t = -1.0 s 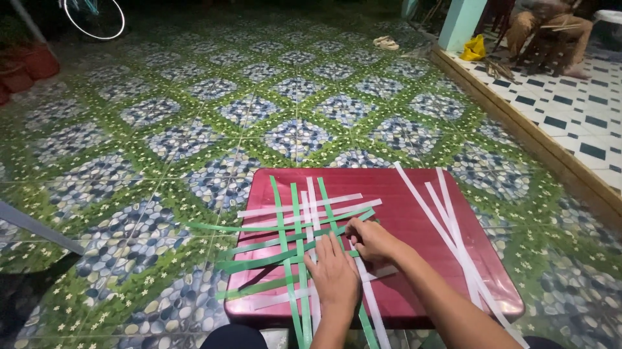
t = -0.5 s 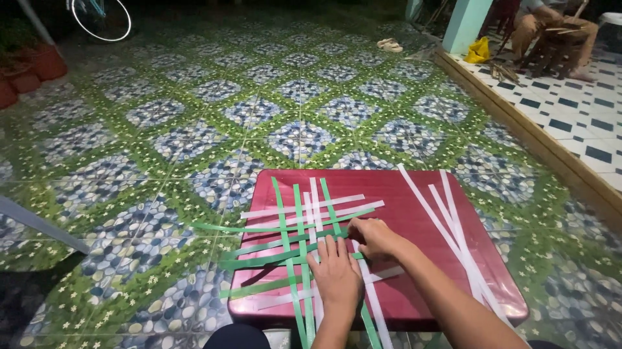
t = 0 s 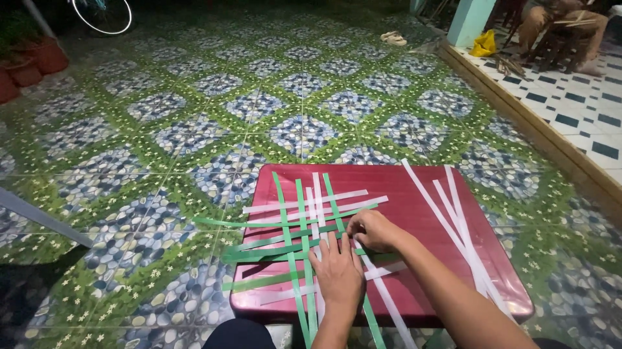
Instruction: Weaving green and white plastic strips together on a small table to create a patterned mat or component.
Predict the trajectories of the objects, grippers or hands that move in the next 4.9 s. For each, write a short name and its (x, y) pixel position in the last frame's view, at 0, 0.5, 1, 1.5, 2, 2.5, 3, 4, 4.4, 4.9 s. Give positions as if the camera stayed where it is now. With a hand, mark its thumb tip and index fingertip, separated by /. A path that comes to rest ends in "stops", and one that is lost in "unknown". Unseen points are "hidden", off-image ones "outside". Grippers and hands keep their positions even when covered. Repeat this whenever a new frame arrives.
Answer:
white plastic strip: (383, 292) (381, 290) (381, 289) (379, 284) (379, 284) (379, 284) (380, 283) (382, 282) (382, 282) (379, 276)
right hand: (358, 234)/(353, 238) (354, 231)/(345, 219) (354, 234)/(352, 225) (360, 221)/(362, 217) (363, 224)/(362, 220) (365, 216)/(365, 221) (356, 220)/(354, 218) (353, 225)/(350, 223) (351, 231)/(352, 222) (350, 233)/(349, 215)

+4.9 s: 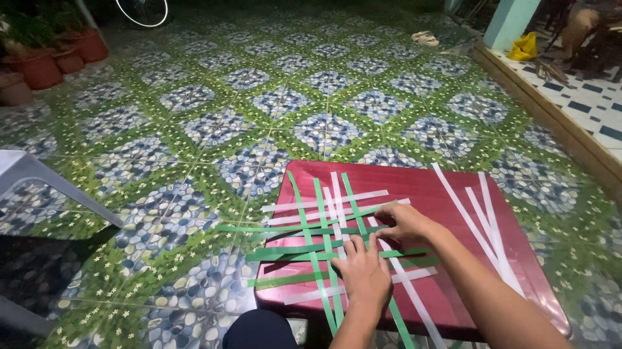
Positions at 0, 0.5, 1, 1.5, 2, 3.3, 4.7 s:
white plastic strip: (405, 281) (405, 282) (407, 282) (409, 281) (415, 276) (417, 267) (426, 263)
left hand: (380, 257)/(370, 234) (379, 257)/(368, 237) (377, 255)/(356, 235) (379, 257)/(361, 233) (378, 256)/(359, 234) (377, 232)/(367, 219) (368, 208)/(372, 213)
right hand: (376, 235)/(376, 216) (374, 229)/(371, 217) (376, 222)/(376, 220) (379, 221)/(380, 224) (370, 215)/(369, 210) (370, 214)/(367, 206) (383, 212)/(387, 203)

